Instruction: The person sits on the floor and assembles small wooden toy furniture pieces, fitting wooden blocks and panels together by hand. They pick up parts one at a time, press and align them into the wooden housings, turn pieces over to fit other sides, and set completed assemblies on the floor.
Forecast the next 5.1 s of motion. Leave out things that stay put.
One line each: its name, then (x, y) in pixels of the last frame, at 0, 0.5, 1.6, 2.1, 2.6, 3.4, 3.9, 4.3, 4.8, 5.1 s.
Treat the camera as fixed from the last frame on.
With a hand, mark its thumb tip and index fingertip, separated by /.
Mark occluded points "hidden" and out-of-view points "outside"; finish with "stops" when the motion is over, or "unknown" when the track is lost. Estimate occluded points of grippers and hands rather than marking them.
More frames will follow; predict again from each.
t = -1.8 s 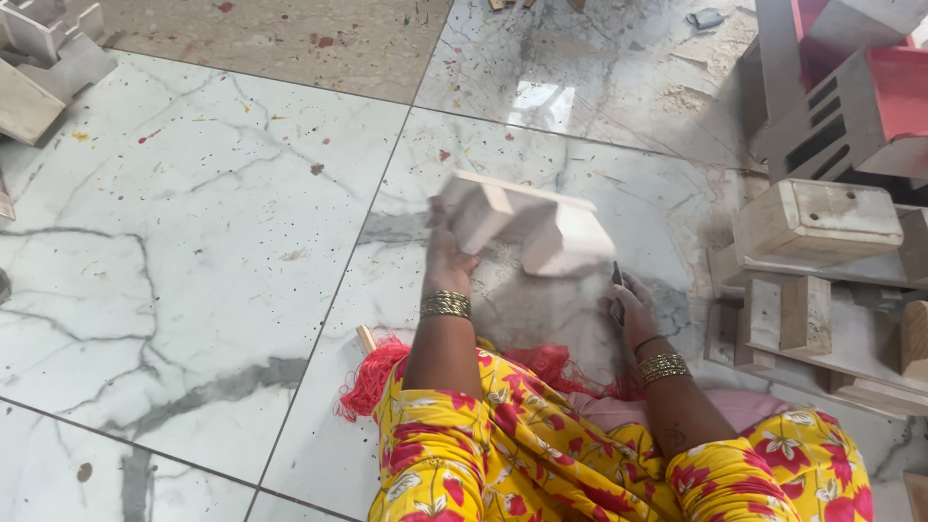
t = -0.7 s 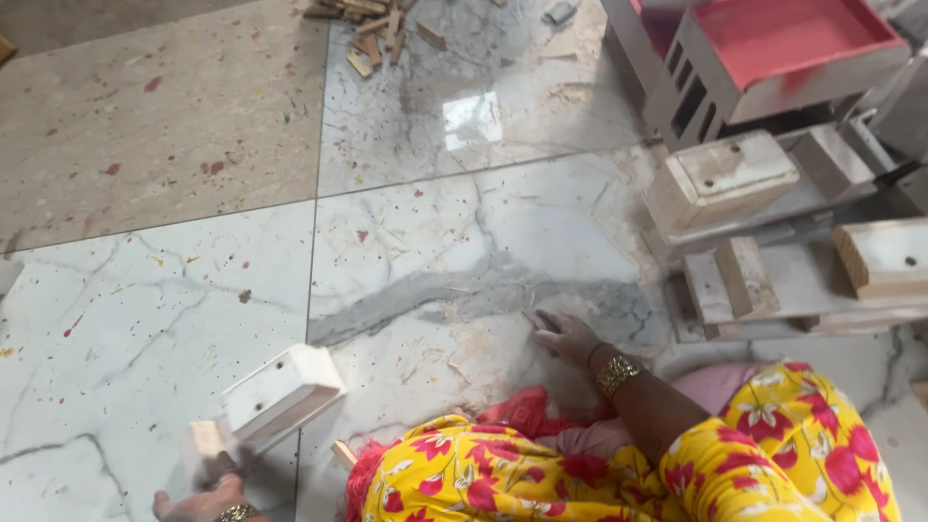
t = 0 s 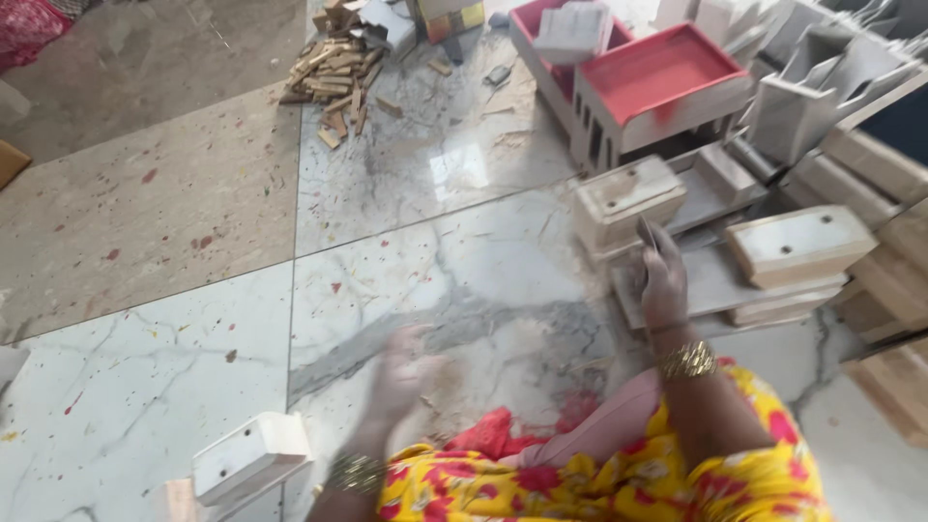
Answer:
pale wooden block assembly on a flat base: (660, 200) (660, 200) (633, 216) (495, 366) (518, 338) (531, 319) (555, 324) (557, 319) (559, 315) (567, 319)
small dark folded sandpaper: (648, 235) (653, 221) (634, 250) (496, 347) (543, 339) hidden hidden hidden hidden hidden
left hand: (438, 361)/(427, 330) (590, 243)/(525, 194) (608, 273)/(535, 216) (469, 396)/(410, 380) (523, 398)/(473, 357) (555, 393)/(487, 350) (586, 397)/(523, 361) (592, 406)/(543, 356) (597, 408)/(546, 350) (601, 403)/(537, 356)
right hand: (650, 249)/(643, 219) (657, 227)/(654, 211) (612, 275)/(636, 238) (499, 374)/(502, 319) (546, 357)/(539, 318) (509, 307)/(510, 274) (528, 303)/(530, 273) (544, 355)/(533, 318) (554, 387)/(538, 348) (535, 298)/(535, 263)

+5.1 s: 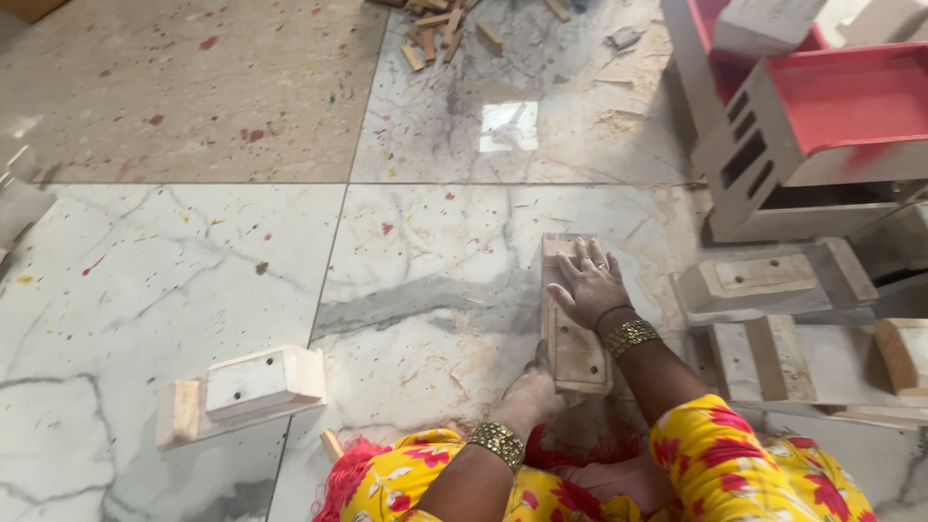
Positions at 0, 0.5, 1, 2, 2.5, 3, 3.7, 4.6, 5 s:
pale wooden block assembly on a flat base: (576, 315) (577, 313) (580, 310) (587, 296) (581, 291) (583, 291) (579, 280) (575, 306) (572, 314)
left hand: (581, 402)/(534, 338) (587, 402)/(549, 345) (589, 398)/(578, 364) (594, 381)/(563, 334) (590, 377)/(551, 316) (592, 385)/(562, 334) (600, 394)/(559, 337) (591, 388)/(572, 307) (587, 412)/(555, 310)
right hand: (551, 283)/(562, 249) (559, 302)/(563, 268) (552, 367)/(550, 316) (561, 288)/(571, 248) (543, 253)/(556, 213) (549, 281)/(551, 242) (544, 260)/(555, 227) (567, 348)/(574, 313) (593, 273)/(597, 257)

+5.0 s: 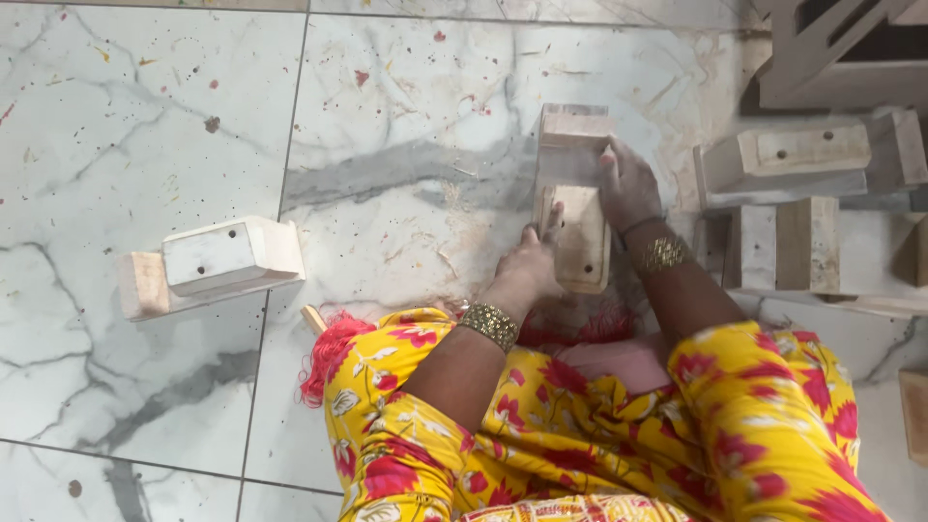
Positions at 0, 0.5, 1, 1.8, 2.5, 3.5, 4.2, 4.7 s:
pale wooden block assembly on a flat base: (573, 199) (569, 197) (576, 200) (577, 192) (576, 186) (579, 185) (579, 165) (573, 160)
left hand: (576, 304)/(554, 194) (563, 298)/(550, 196) (573, 304)/(542, 205) (598, 297)/(539, 203) (607, 292)/(542, 195) (600, 286)/(549, 206) (574, 269)/(526, 184) (572, 262)/(535, 167)
right hand: (603, 151)/(610, 132) (581, 152)/(606, 113) (552, 180)/(575, 127) (565, 141)/(599, 93) (564, 177)/(583, 123) (558, 160)/(576, 120) (615, 191)/(620, 183) (594, 201)/(611, 174)

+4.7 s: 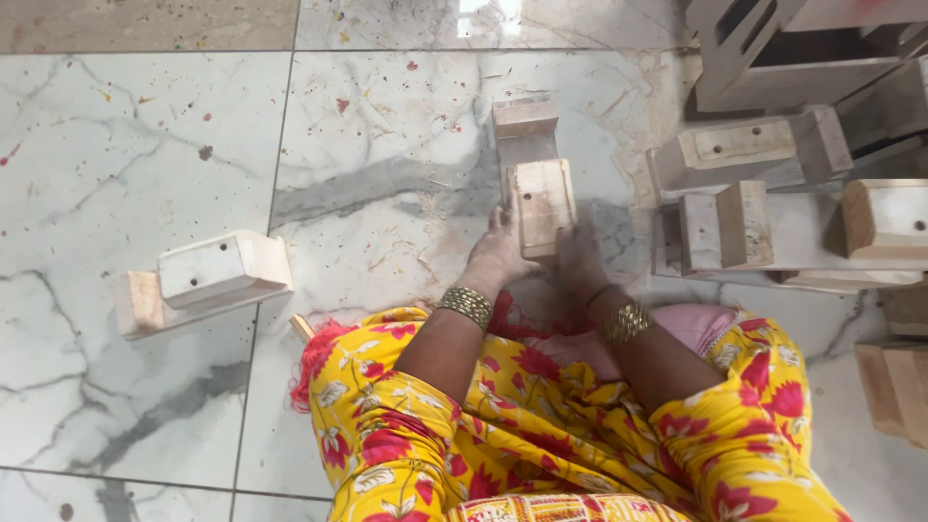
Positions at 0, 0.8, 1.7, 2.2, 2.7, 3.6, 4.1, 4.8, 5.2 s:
pale wooden block assembly on a flat base: (535, 181) (518, 190) (477, 211) (480, 207) (484, 208) (493, 202) (493, 199) (503, 197) (518, 188)
left hand: (544, 276)/(502, 189) (511, 204)/(487, 163) (509, 276)/(476, 182) (526, 286)/(497, 185) (522, 289)/(504, 188) (538, 226)/(502, 177) (529, 227)/(497, 180) (505, 210)/(471, 185) (541, 200)/(533, 186)
right hand: (556, 217)/(571, 191) (516, 280)/(530, 225) (552, 271)/(548, 250) (553, 259)/(554, 228) (549, 277)/(550, 239) (531, 303)/(537, 258) (537, 285)/(550, 243) (542, 272)/(528, 238) (568, 250)/(549, 232)

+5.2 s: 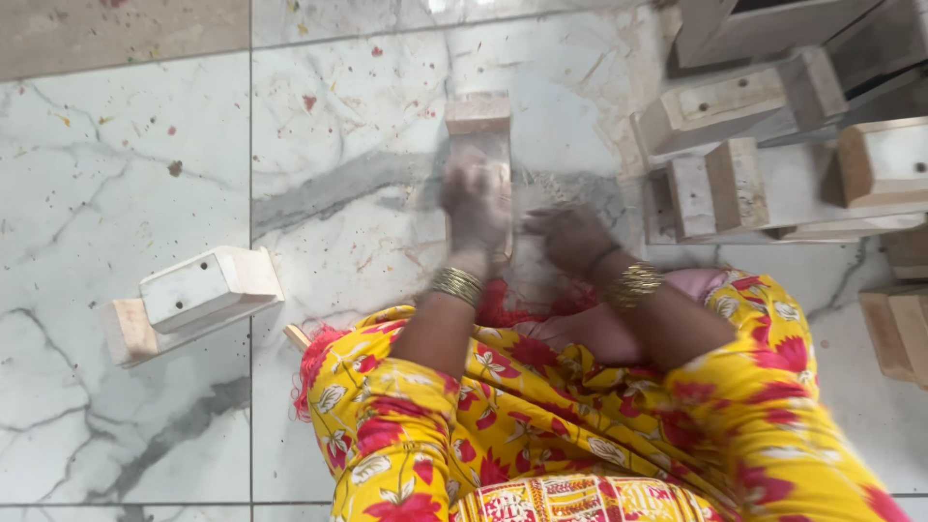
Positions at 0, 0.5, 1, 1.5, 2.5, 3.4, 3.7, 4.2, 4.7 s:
pale wooden block assembly on a flat base: (478, 177) (488, 173) (488, 173) (488, 173) (492, 181) (492, 178) (491, 179) (497, 176) (501, 173)
small dark folded sandpaper: (534, 222) (743, 222) (827, 258) (666, 217) hidden hidden (493, 260) (500, 252) (511, 243)
left hand: (510, 184)/(501, 170) (634, 313)/(645, 293) (585, 157)/(584, 148) (637, 223)/(635, 202) (484, 189)/(444, 174) (501, 274)/(439, 182) (487, 279)/(446, 180) (496, 275)/(458, 176) (511, 271)/(459, 171)
right hand: (544, 231)/(523, 214) (760, 236)/(733, 203) (834, 272)/(823, 230) (684, 234)/(656, 200) (535, 225)/(513, 194) (532, 234)/(516, 195) (522, 266)/(501, 251) (529, 270)/(502, 241) (540, 251)/(510, 233)

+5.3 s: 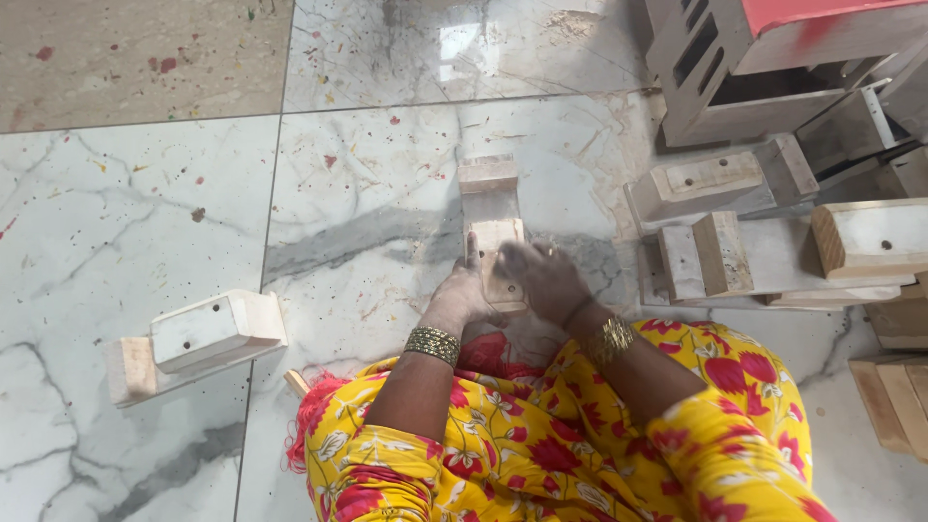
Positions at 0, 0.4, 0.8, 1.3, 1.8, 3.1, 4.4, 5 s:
small dark folded sandpaper: (506, 262) (507, 279) (500, 300) (504, 300) (513, 299) (511, 247) (524, 273) (516, 244)
right hand: (531, 281)/(501, 258) (525, 297)/(502, 271) (524, 318)/(499, 297) (529, 313)/(502, 289) (537, 320)/(511, 291) (534, 275)/(517, 234) (523, 293)/(526, 265) (515, 259)/(518, 230)

